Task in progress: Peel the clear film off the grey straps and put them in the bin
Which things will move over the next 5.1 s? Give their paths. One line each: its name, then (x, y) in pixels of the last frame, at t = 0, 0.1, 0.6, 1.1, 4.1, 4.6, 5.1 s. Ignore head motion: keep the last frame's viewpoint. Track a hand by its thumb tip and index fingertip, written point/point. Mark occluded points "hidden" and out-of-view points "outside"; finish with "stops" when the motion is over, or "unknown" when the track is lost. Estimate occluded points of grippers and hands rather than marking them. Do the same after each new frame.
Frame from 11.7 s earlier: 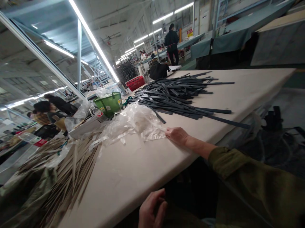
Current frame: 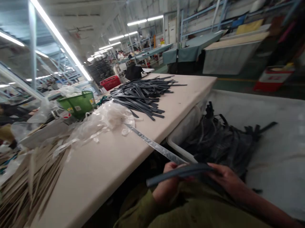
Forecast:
bunch of grey straps: (214, 184) (211, 157) (199, 136) (222, 146) (274, 198) outside (204, 152)
single grey strap: hidden (202, 173) (186, 160) (153, 156) (212, 148) hidden hidden
clear film strip: (155, 146) (157, 145) (157, 141) (160, 161) (212, 148) hidden hidden
left hand: (188, 164)/(189, 168) (181, 157)/(182, 157) (185, 156)/(183, 153) (126, 126)/(128, 122) unknown
right hand: (202, 172)/(201, 175) (204, 159)/(200, 162) (187, 159)/(184, 159) (200, 159)/(198, 170) (238, 151)/(240, 151) outside (189, 145)/(190, 155)

